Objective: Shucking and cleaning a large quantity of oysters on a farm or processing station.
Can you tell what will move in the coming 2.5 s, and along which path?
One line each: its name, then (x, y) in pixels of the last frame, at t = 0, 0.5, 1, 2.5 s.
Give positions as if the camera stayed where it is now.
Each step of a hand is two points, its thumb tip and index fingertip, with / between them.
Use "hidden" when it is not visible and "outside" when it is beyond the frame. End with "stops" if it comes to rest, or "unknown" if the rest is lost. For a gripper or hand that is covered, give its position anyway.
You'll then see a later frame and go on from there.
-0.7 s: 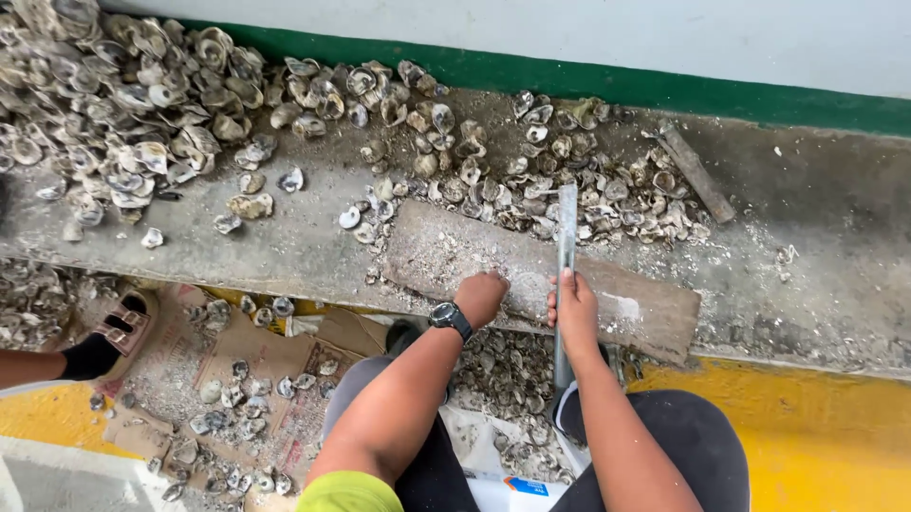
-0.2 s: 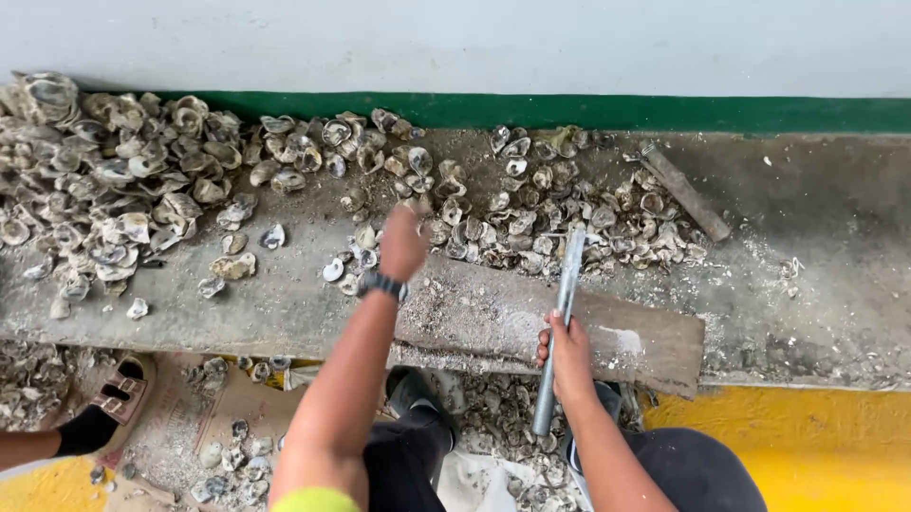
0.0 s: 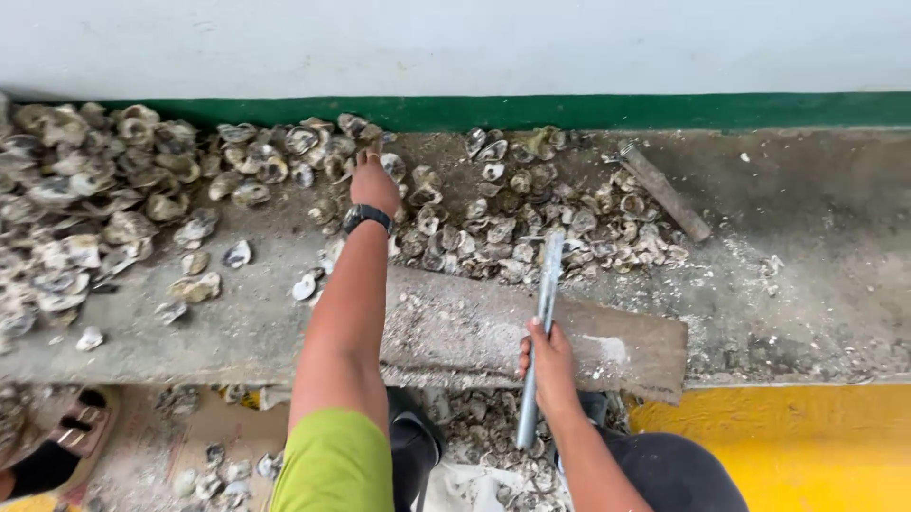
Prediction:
gray metal pipe: (539, 338) (525, 341) (479, 349) (479, 381)
whitish oyster shell cluster: (390, 166) (408, 221) (408, 320) (423, 319)
left hand: (378, 176)/(369, 150) (402, 223)/(404, 217) (403, 324)/(400, 327) (413, 322)/(408, 319)
right hand: (533, 320)/(528, 330) (510, 336)/(514, 326) (475, 374)/(482, 372) (479, 403)/(501, 389)

